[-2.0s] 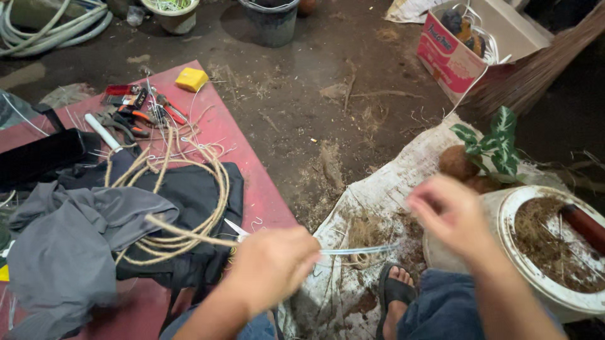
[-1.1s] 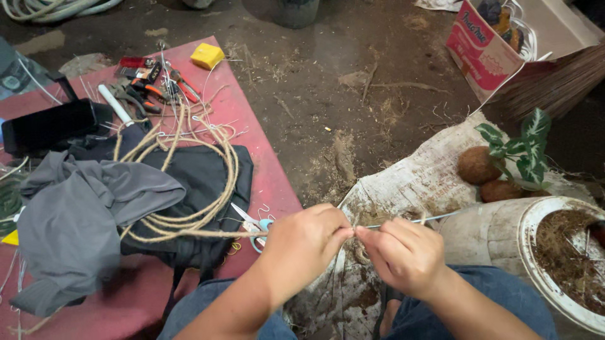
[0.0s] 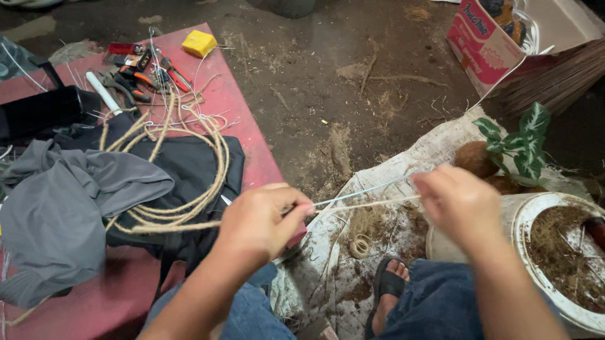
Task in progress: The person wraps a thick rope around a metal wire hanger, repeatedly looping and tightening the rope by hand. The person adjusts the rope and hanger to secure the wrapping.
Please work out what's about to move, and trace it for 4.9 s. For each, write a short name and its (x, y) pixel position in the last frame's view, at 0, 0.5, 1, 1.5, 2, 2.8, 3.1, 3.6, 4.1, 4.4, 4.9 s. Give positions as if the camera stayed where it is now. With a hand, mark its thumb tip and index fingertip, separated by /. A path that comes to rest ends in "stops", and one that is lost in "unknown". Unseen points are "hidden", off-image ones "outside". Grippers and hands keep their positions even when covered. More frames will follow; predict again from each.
metal wire hanger: (331, 200) (341, 233) (350, 240) (349, 232) (329, 205) (354, 249) (347, 240) (351, 246) (337, 211) (306, 192) (342, 235)
jute rope: (194, 227) (197, 213) (213, 227) (213, 232) (187, 234) (215, 204) (218, 216) (219, 231) (202, 237) (165, 235) (202, 211)
left hand: (308, 210)/(305, 209) (328, 239)/(320, 237) (341, 252)/(331, 245) (334, 238)/(334, 231) (308, 213)/(305, 212) (346, 253)/(337, 253) (342, 248)/(330, 243) (340, 246)/(343, 244) (318, 220)/(316, 218) (285, 203)/(281, 201) (332, 240)/(326, 239)
right hand: (418, 182)/(415, 180) (384, 215)/(378, 205) (361, 241)/(363, 240) (342, 241)/(347, 240) (391, 196)/(395, 199) (357, 246)/(340, 244) (356, 236)/(356, 236) (348, 253)/(357, 256) (370, 233)/(358, 220) (431, 204)/(429, 198) (376, 225)/(366, 214)

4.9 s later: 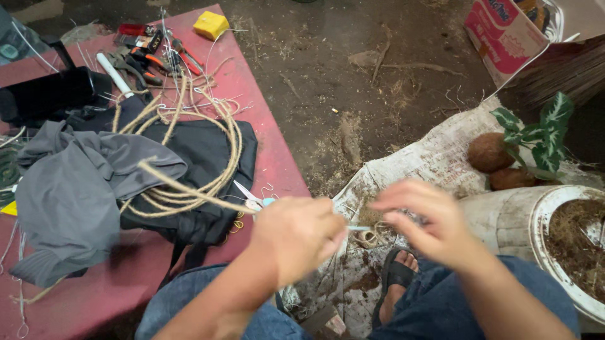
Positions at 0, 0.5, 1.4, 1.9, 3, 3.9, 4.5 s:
metal wire hanger: (354, 228) (353, 227) (360, 229) (363, 222) (378, 229) (367, 234) (363, 233)
jute rope: (213, 200) (227, 209) (225, 219) (222, 205) (234, 211) (232, 207) (232, 216)
left hand: (343, 233)/(337, 231) (347, 236)/(340, 230) (349, 238)/(350, 231) (346, 234)/(346, 211) (362, 240)/(363, 219) (350, 241)/(348, 240) (349, 242)/(343, 239)
right hand: (389, 219)/(379, 207) (367, 228)/(364, 228) (366, 232)/(375, 230) (380, 226)/(383, 225) (372, 234)/(380, 235) (367, 238)/(374, 235) (368, 236)/(382, 237)

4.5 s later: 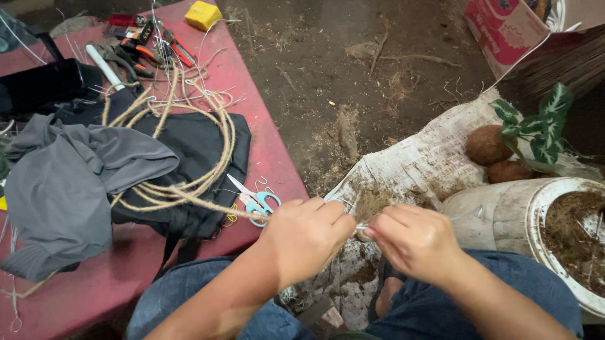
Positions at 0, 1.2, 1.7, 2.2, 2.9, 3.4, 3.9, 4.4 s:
metal wire hanger: (361, 228) (365, 247) (364, 239) (368, 203) (384, 232) (365, 209) (364, 246) (362, 238)
jute rope: (227, 210) (227, 211) (220, 230) (222, 248) (237, 238) (206, 237) (215, 226) (209, 231)
left hand: (346, 236)/(341, 233) (344, 251)/(339, 248) (341, 246)/(351, 236) (343, 216)/(353, 206) (364, 237)/(362, 231) (342, 219)/(343, 217) (348, 251)/(348, 246) (348, 241)/(340, 240)
right hand: (366, 231)/(380, 232) (365, 237)/(371, 243) (377, 224)/(376, 220) (365, 226)/(363, 216) (382, 209)/(377, 208) (374, 230)/(384, 170) (376, 242)/(355, 231) (372, 242)/(376, 240)

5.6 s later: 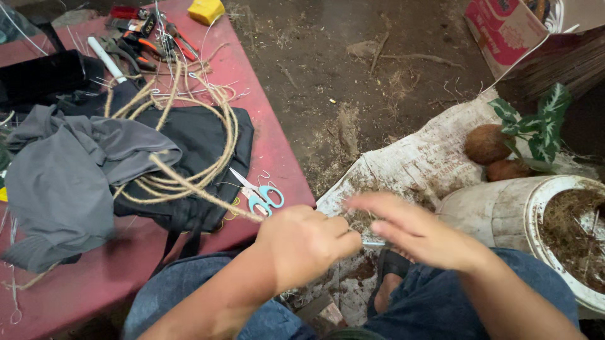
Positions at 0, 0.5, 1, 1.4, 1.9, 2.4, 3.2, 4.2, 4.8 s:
metal wire hanger: (372, 244) (363, 245) (358, 217) (370, 217) (334, 201) (316, 194) (304, 181) (378, 258) (352, 232)
jute rope: (217, 202) (218, 216) (208, 220) (223, 231) (169, 215) (153, 216) (153, 217) (215, 188) (221, 214)
left hand: (343, 249)/(343, 247) (349, 252)/(337, 247) (342, 221)/(337, 218) (350, 224)/(347, 223) (311, 211)/(300, 208) (288, 205)/(284, 203) (275, 193)/(273, 192) (351, 261)/(343, 258) (344, 233)/(334, 232)
right hand: (377, 227)/(358, 209) (366, 222)/(372, 235) (355, 237)/(362, 232) (353, 230)/(349, 224) (400, 194)/(409, 194) (458, 173)/(443, 132) (438, 210)/(432, 218) (376, 234)/(352, 227) (359, 242)/(362, 237)

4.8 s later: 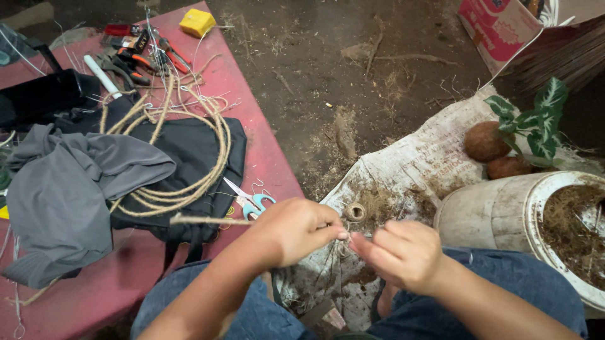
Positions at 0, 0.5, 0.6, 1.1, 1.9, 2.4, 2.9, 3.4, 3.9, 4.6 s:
metal wire hanger: (348, 235) (360, 232) (362, 230) (319, 185) (349, 228) (352, 230) (329, 196) (336, 208) (362, 244) (361, 241)
jute rope: (217, 221) (217, 231) (218, 231) (158, 232) (210, 218) (202, 220) (170, 223) (181, 211) (214, 205) (221, 200)
left hand: (340, 236)/(331, 236) (352, 228)/(336, 237) (353, 233)/(339, 237) (295, 197)/(286, 198) (339, 237)/(334, 234) (332, 225)/(336, 224) (307, 207)/(299, 208) (315, 215)/(309, 211) (350, 250)/(340, 241) (343, 241)/(345, 236)
right hand: (355, 244)/(358, 240) (351, 247)/(354, 247) (348, 246)/(354, 244) (420, 221)/(414, 200) (360, 230)/(363, 230) (344, 248)/(340, 241) (399, 201)/(396, 196) (436, 235)/(434, 241) (357, 234)/(359, 241) (360, 254)/(354, 243)

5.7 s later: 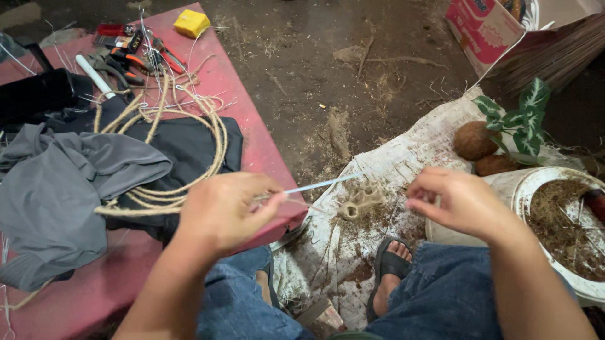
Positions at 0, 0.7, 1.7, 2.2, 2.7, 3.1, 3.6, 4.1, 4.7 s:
metal wire hanger: (307, 187) (352, 226) (357, 227) (353, 230) (371, 229) (369, 239) (363, 238) (364, 204) (363, 223)
jute rope: (147, 212) (210, 199) (203, 213) (199, 216) (233, 218) (225, 221) (222, 233) (222, 225) (211, 227)
left hand: (284, 198)/(278, 195) (347, 236)/(337, 229) (338, 239)/(325, 233) (327, 238)/(319, 235) (364, 249)/(356, 230) (355, 245)/(346, 243) (349, 251)/(347, 246) (348, 214)/(340, 213) (328, 228)/(318, 226)
right hand: (412, 208)/(415, 198) (355, 235)/(357, 227) (377, 231)/(380, 227) (370, 236)/(375, 234) (367, 234)/(375, 230) (374, 251)/(375, 245) (368, 242)/(377, 242) (382, 214)/(385, 196) (372, 214)/(368, 222)

